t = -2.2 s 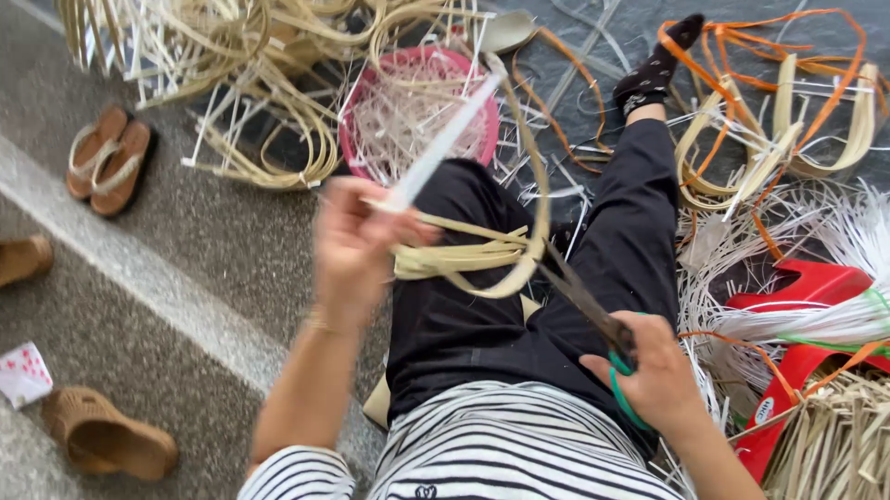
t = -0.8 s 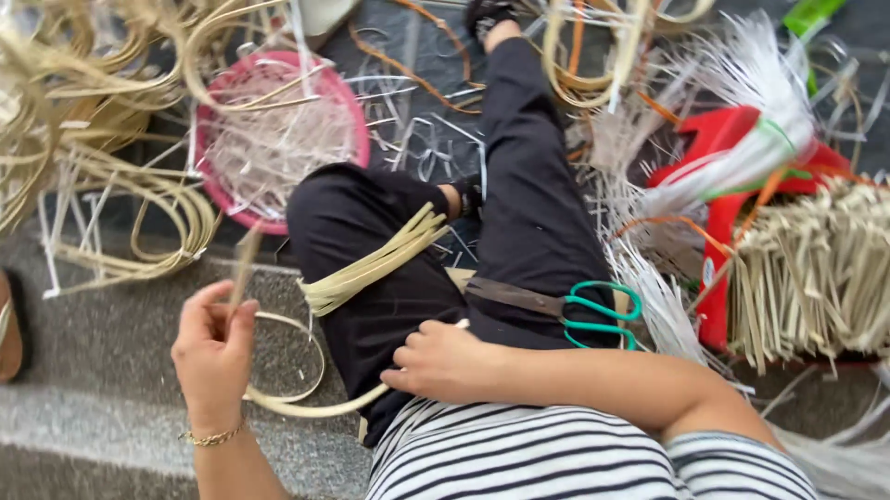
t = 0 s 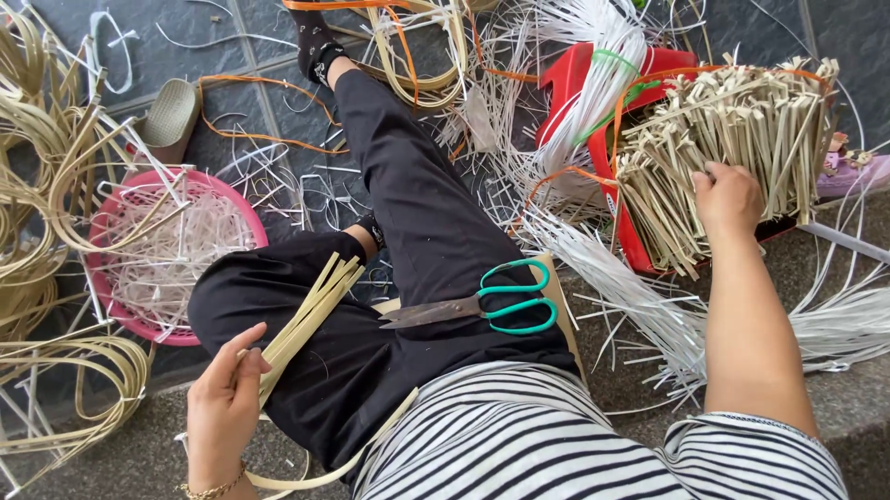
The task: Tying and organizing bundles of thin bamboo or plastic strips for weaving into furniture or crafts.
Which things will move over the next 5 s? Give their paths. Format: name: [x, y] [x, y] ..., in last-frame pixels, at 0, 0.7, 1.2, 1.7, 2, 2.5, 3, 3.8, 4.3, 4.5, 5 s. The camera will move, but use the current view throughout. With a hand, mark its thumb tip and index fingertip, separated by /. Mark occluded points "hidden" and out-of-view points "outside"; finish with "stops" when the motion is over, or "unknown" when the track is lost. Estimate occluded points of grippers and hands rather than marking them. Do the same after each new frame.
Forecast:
long curved beige strip: [271, 485] outside outside outside outside outside outside outside outside outside [186, 489]
short beige strip with bent ends: hidden [589, 134] [324, 296] [298, 357] [313, 386] [347, 374] [341, 401] [357, 396] [351, 399] [353, 397] [360, 381]
left hand: [257, 352]/[257, 327] [289, 386]/[267, 352] [341, 405]/[313, 408] [291, 400]/[240, 363] [300, 402]/[281, 377] [188, 414]/[185, 385] [230, 384]/[223, 357] [317, 376]/[313, 364] [321, 377]/[317, 368] [322, 373]/[318, 367] [317, 348]/[312, 346]
right hand: [699, 174]/[711, 163] [626, 99]/[604, 120] [338, 238]/[328, 262] [329, 341]/[318, 342] [337, 379]/[338, 370] [362, 340]/[361, 345] [353, 378]/[357, 381] [350, 382]/[353, 380] [343, 370]/[335, 361] [341, 363]/[333, 358] [341, 340]/[332, 335]

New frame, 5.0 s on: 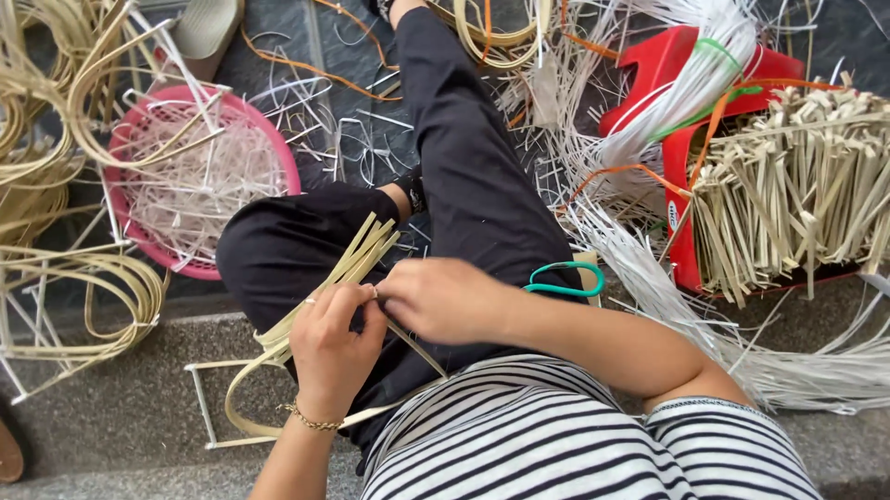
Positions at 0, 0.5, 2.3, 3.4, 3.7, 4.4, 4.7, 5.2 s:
long curved beige strip: [234, 417] [245, 376] [235, 436] [237, 467] [234, 467] [232, 460] [234, 458] [227, 465]
short beige strip with bent ends: [410, 340] [409, 310] [401, 347] [407, 376] [406, 380] [404, 374] stops
thin white plastic binding strip: hidden hidden [498, 233] [431, 196] [401, 239] [351, 252] [369, 258] [366, 211]
left hand: [372, 299]/[368, 296] [365, 276]/[363, 272] [374, 304]/[368, 302] [389, 328]/[382, 325] [391, 337]/[383, 326] [388, 331]/[383, 324] [394, 327]/[391, 322] [394, 319]/[379, 327]
right hand: [396, 295]/[385, 287] [600, 131]/[594, 125] unknown

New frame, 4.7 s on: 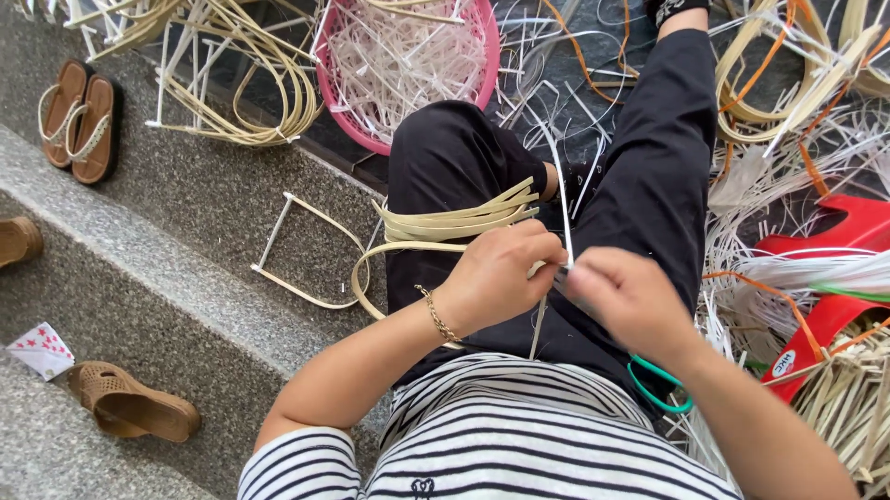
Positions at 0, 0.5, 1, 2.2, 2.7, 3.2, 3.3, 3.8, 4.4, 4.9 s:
long curved beige strip: [355, 282] [354, 282] [346, 303] [350, 296] [349, 303] [351, 309] [347, 309] [373, 333] [369, 336] [336, 311]
short beige strip with bent ends: [541, 314] [543, 311] [541, 328] [542, 311] [543, 317] [545, 321] [539, 318] [529, 313] [524, 303] [531, 313]
thin white plastic binding strip: [563, 201] [624, 160] [551, 157] [563, 213] [562, 225] [556, 223] [555, 215] [548, 238] [683, 256] [648, 245]
left hand: [553, 270]/[554, 264] [565, 263]/[550, 261] [560, 289]/[543, 284] [545, 276]/[539, 265] [545, 293]/[542, 285] [544, 292]/[539, 285] [537, 289]/[537, 276] [524, 267]/[523, 263] [520, 258]/[518, 252] [540, 273]/[519, 257]
right hand: [571, 281]/[574, 292] [589, 272]/[601, 263] [536, 239]/[552, 248] [552, 303]/[561, 303] [557, 281]/[561, 291] [558, 251]/[565, 259] [549, 261]/[559, 274] [536, 294]/[532, 286] [797, 254]/[774, 258] [554, 244]/[547, 264]

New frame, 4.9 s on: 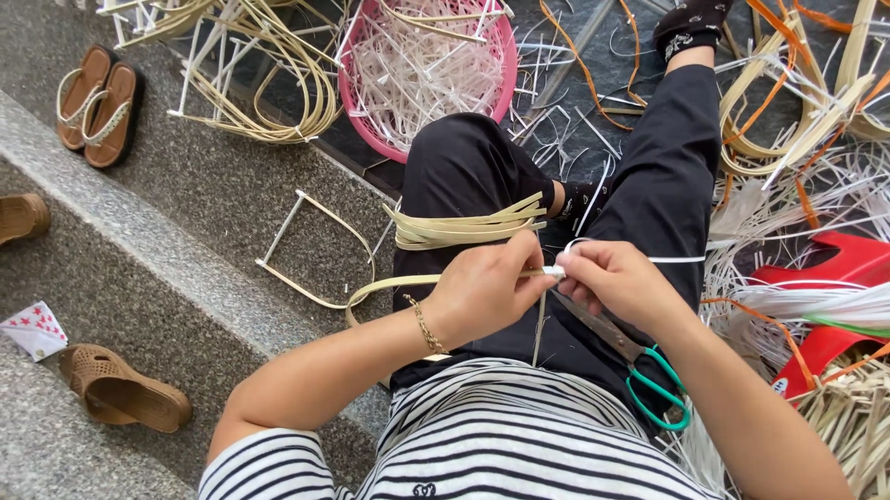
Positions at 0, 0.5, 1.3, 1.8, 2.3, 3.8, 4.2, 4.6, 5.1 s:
long curved beige strip: [349, 308] [369, 288] [360, 303] [382, 344] [381, 350] [375, 340] [383, 334] [388, 333] [391, 329]
short beige strip with bent ends: [541, 321] [542, 333] [542, 319] [534, 297] [538, 241] [573, 293] [589, 331] [601, 355] [614, 367]
thin white plastic binding strip: [661, 260] [631, 226] [597, 239] [677, 139] [688, 228] [540, 269] [538, 272] [606, 335] [710, 354]
left hand: [552, 282]/[531, 265] [538, 274]/[540, 257] [532, 289]/[534, 268] [514, 229]/[506, 229] [504, 233]/[515, 231] [506, 286]/[492, 279] [501, 305]/[497, 295] [515, 309]/[509, 298] [529, 321]/[522, 310]
right hand: [565, 256]/[558, 276] [541, 327]/[536, 313] [665, 197]/[641, 201] [578, 203]/[545, 201] [627, 225]/[551, 245] [551, 277]/[549, 286] [555, 269]/[543, 280] [520, 285]/[511, 292] [526, 298]/[510, 306]

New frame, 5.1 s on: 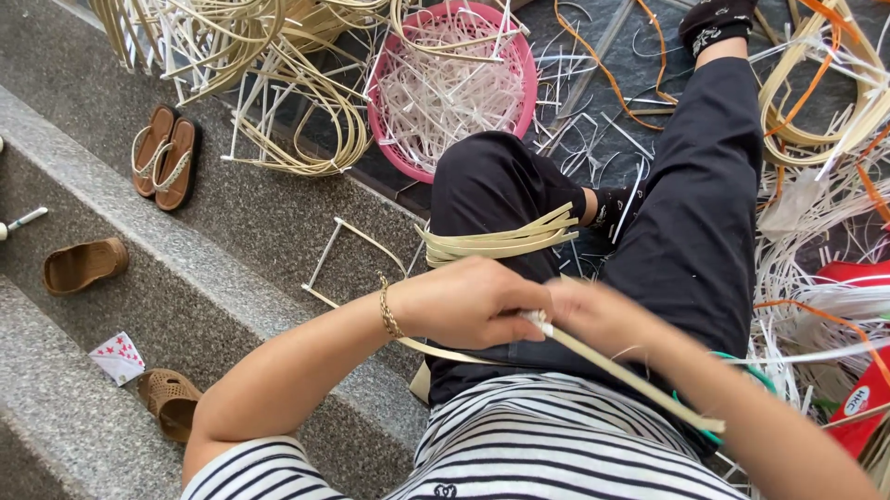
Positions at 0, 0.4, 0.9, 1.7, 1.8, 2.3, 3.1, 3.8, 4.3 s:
long curved beige strip: [410, 343] [404, 338] [400, 341] [399, 344] [397, 345] [367, 329] [413, 341] [422, 358] [389, 298]
short beige strip with bent ends: [629, 376] [637, 360] [602, 341] [612, 289] [613, 284] [543, 229] [630, 356] [576, 298] [579, 309]
thin white plastic binding strip: [737, 361] [613, 316] [714, 242] [667, 288] [668, 279] [633, 309] [558, 312] [600, 303] [598, 320]
left hand: [540, 332]/[536, 322] [540, 319]/[539, 307] [531, 323]/[539, 315] [518, 298]/[527, 293] [536, 302]/[523, 298] [483, 232]/[464, 229] [546, 315]/[543, 307] [541, 304]/[536, 294] [544, 308]/[531, 303]
right hand: [547, 311]/[532, 320] [552, 340]/[534, 342] [583, 318]/[588, 315] [574, 368]/[551, 349] [575, 358]/[548, 334] [813, 337]/[819, 313] [558, 333]/[545, 327] [606, 321]/[596, 316] [605, 334]/[592, 330]

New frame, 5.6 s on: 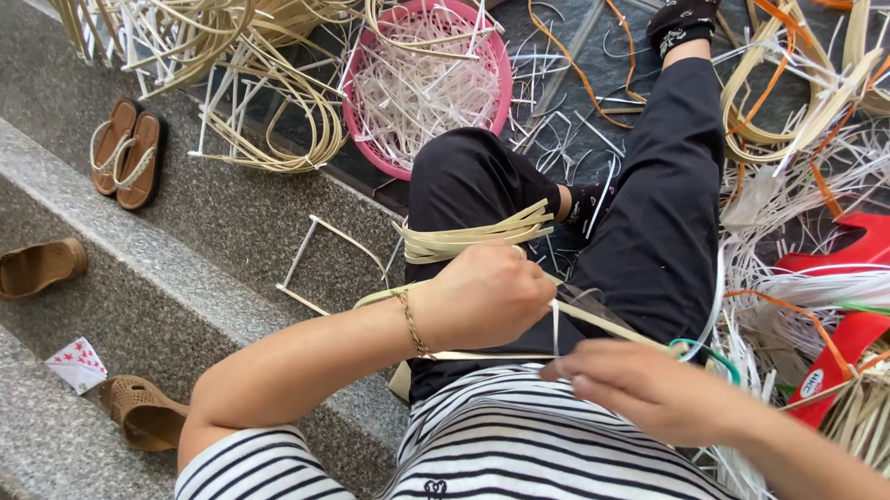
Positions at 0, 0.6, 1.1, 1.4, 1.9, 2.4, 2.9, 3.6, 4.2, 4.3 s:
long curved beige strip: [366, 300] [360, 287] [357, 289] [357, 292] [355, 292] [348, 296] [351, 295] [354, 294] stops
short beige strip with bent ends: [605, 324] [610, 358] [588, 333] [601, 353] [586, 337] [576, 312] [564, 297] [557, 323] [555, 306] [558, 325]
thin white plastic binding strip: [556, 331] [567, 295] [580, 280] [559, 327] [573, 291] [585, 287] [568, 316] [575, 289] [556, 334] [556, 326]
left hand: [539, 305]/[522, 300] [550, 330]/[538, 323] [547, 321]/[532, 316] [552, 331]/[537, 323] [552, 333]/[536, 319] [552, 315]/[536, 305] [537, 301]/[526, 296] [548, 326]/[532, 319] [549, 311]/[531, 307] [554, 329]/[539, 321]
right hand: [573, 366]/[552, 362] [575, 301]/[568, 313] [601, 286]/[597, 300] [573, 327]/[564, 336] [578, 295]/[572, 304] [600, 303]/[597, 312] [597, 337]/[582, 335] [595, 285]/[591, 302] [578, 366]/[561, 357] [569, 338]/[559, 341]

